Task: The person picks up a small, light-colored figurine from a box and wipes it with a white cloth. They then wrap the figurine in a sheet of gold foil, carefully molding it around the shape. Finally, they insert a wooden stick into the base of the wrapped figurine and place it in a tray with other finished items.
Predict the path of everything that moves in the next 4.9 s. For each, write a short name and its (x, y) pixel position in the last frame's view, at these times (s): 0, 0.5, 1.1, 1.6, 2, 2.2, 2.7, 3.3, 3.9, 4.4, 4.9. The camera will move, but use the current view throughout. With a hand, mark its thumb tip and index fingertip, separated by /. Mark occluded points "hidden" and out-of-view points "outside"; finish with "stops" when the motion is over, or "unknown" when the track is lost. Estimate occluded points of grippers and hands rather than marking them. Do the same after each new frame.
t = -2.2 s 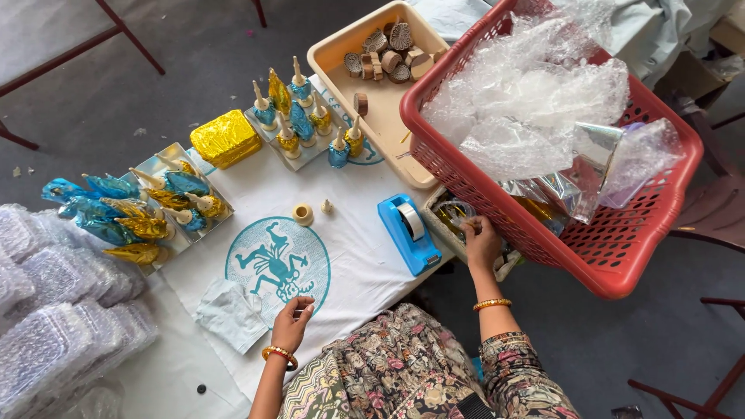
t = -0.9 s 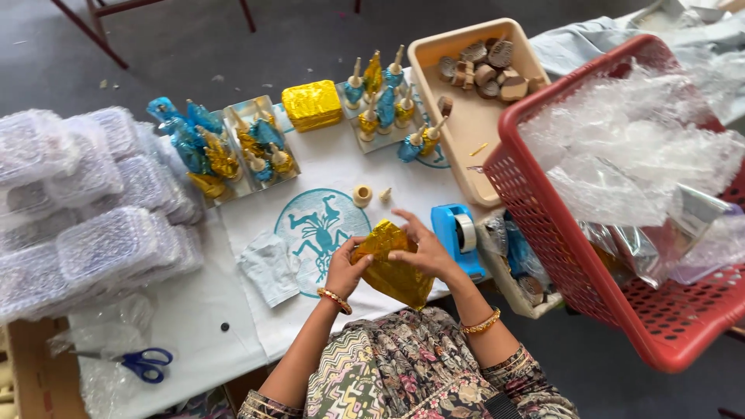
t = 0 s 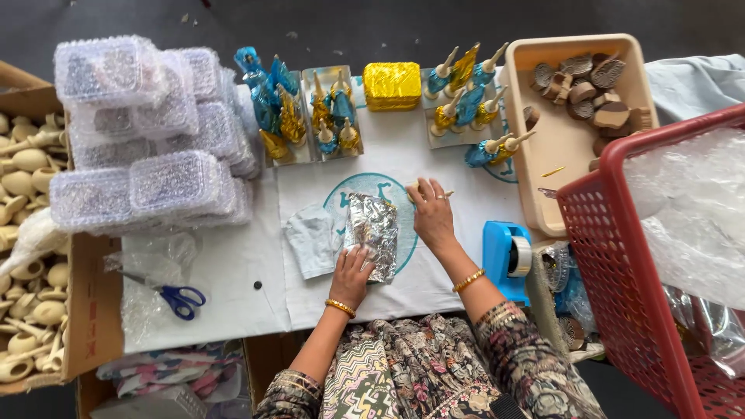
gold foil sheet: (371, 235) (375, 239) (374, 236) (373, 225) (374, 224) (371, 222) stops
light wooden vase-shaped figurine: (413, 193) (380, 232) (362, 237) (364, 238) (373, 235) (371, 231) hidden hidden hidden hidden hidden
left hand: (365, 271)/(371, 266) (366, 272)/(373, 262) (366, 273)/(371, 268) (368, 257)/(370, 254) (352, 242)/(363, 233) (356, 237)/(360, 235) (360, 226)/(361, 222) (362, 232)/(364, 227) (367, 231)/(366, 225) (356, 245)/(346, 224) (349, 224)/(347, 221)
right hand: (419, 207)/(409, 187) (378, 242)/(383, 221) (361, 248)/(365, 229) (366, 248)/(367, 229) (362, 243)/(369, 228) (371, 238)/(369, 223) (376, 238)/(374, 225) (379, 242)/(376, 227) (374, 236)/(373, 220) stops

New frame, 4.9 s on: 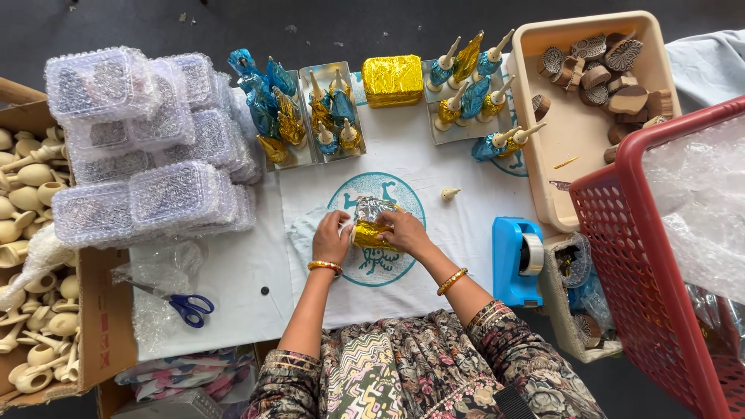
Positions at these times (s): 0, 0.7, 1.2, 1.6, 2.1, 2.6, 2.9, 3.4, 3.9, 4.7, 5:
left hand: (352, 226)/(350, 224) (376, 248)/(384, 232) (376, 243)/(383, 229) (376, 241)/(383, 229) (377, 241)/(374, 223) (377, 237)/(369, 227) (377, 237)/(369, 228) (356, 231)/(361, 211) (355, 224)/(357, 216) (369, 235)/(373, 228) (368, 233)/(369, 228)
right hand: (378, 237)/(379, 223) (386, 213)/(385, 201) (381, 211)/(377, 211) (382, 219)/(380, 219) (379, 228)/(380, 227) (378, 237)/(379, 233) (377, 238)/(378, 230) (384, 232)/(378, 228) (385, 233)/(378, 229) (378, 230)/(379, 227) (378, 236)/(376, 230)

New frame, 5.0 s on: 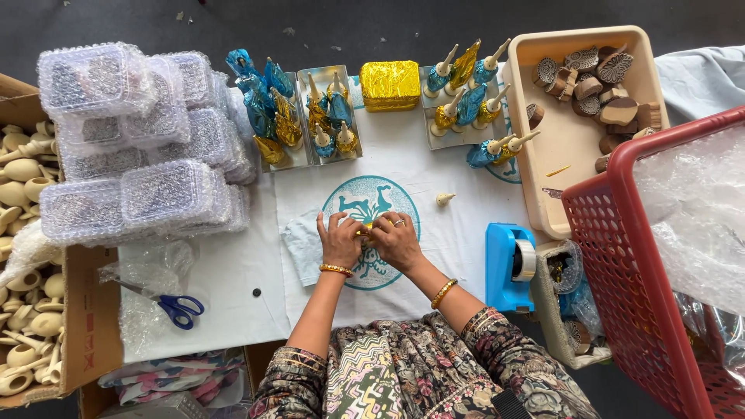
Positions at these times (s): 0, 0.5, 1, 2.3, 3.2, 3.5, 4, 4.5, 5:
gold foil sheet: (367, 230) (370, 230) (372, 230) (380, 244) (376, 253) (382, 252) (371, 261) (371, 263) (374, 235)
left hand: (361, 236)/(363, 230) (371, 241)/(365, 226) (373, 242)/(368, 223) (368, 259)/(363, 240) (376, 264)/(365, 248) (377, 267)/(365, 250) (379, 270)/(368, 250) (381, 279)/(368, 254) (369, 254)/(363, 240)
right hand: (372, 238)/(370, 232) (373, 233)/(369, 228) (373, 235)/(369, 227) (409, 215)/(403, 207) (382, 248)/(375, 235) (403, 227)/(401, 226) (381, 275)/(366, 246) (383, 272)/(375, 253) (387, 250)/(389, 225)

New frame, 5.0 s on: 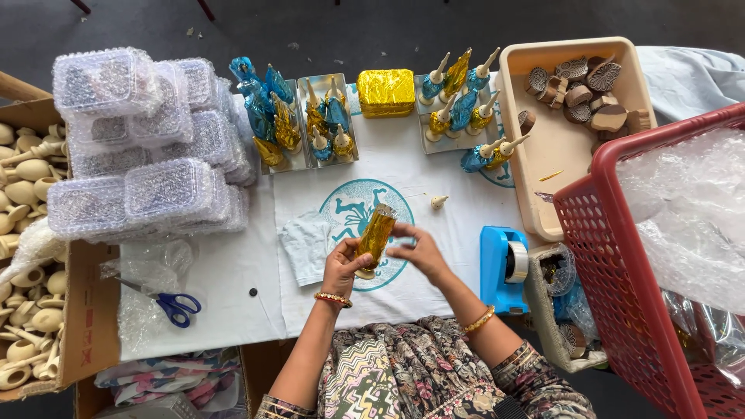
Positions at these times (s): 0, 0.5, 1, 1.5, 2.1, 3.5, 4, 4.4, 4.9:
left hand: (370, 257)/(363, 244) (375, 265)/(369, 242) (374, 269)/(365, 241) (375, 268)/(366, 242) (375, 266)/(365, 243) (380, 258)/(373, 233) (379, 248)/(370, 227) (369, 239)/(363, 225) (366, 233)/(363, 225)
right hand: (387, 253)/(389, 229) (379, 270)/(378, 243) (377, 270)/(386, 246) (382, 267)/(382, 252) (383, 267)/(381, 250) (385, 259)/(389, 243) (381, 255)/(390, 218) (387, 251)/(391, 236) (389, 247)/(389, 247)

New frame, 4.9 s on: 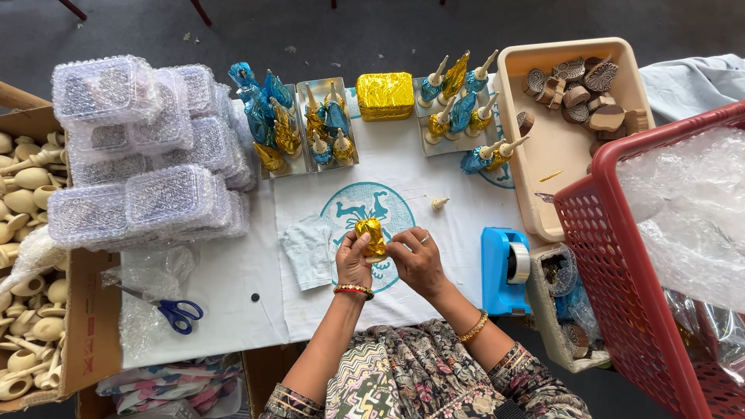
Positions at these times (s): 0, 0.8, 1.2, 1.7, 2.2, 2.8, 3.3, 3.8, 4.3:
left hand: (366, 236)/(363, 228) (360, 232)/(369, 223) (355, 233)/(369, 224) (355, 233)/(366, 223) (359, 233)/(351, 223) (363, 233)/(350, 222) (363, 232)/(351, 233) (361, 234)/(350, 236) (363, 234)/(343, 228)
right hand: (390, 250)/(389, 249) (389, 258)/(391, 252) (387, 255)/(390, 244) (393, 254)/(396, 252) (388, 256)/(390, 250) (393, 258)/(398, 262) (373, 261)/(375, 255) (381, 258)/(385, 256) (433, 210)/(444, 190)

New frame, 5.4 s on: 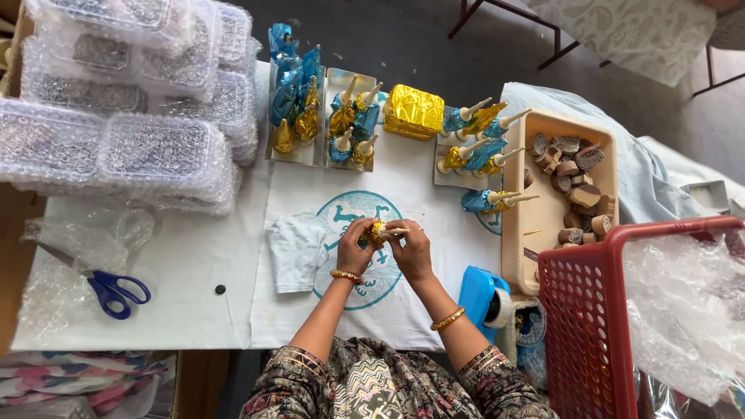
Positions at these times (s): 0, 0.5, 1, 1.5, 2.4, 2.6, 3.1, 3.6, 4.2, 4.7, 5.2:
gold foil sheet: (375, 233) (374, 232) (375, 238) (375, 233) (414, 237) (416, 237) (417, 239) (483, 217) (457, 193) (450, 213) (444, 226)
pointed wooden stick top: (395, 232) (387, 231) (390, 236) (393, 229) (460, 223) (463, 226) (462, 231) (519, 218) (483, 190) (499, 215) (499, 227)
left hand: (382, 243)/(376, 220) (378, 242)/(373, 217) (373, 247)/(375, 220) (372, 245)/(378, 218) (380, 225)/(388, 230) (396, 229)/(400, 235) (396, 232)/(396, 234) (353, 235)/(353, 245) (357, 236)/(358, 248) (390, 243)/(390, 240) (423, 214)/(425, 215)
right hand: (384, 232)/(388, 227) (378, 232)/(384, 229) (384, 239)/(382, 230) (385, 252)/(390, 218) (422, 243)/(427, 221) (423, 245)/(428, 223) (424, 250)/(430, 228) (479, 223)/(495, 209) (449, 198)/(466, 186) (455, 216)/(466, 207) (451, 233)/(462, 217)

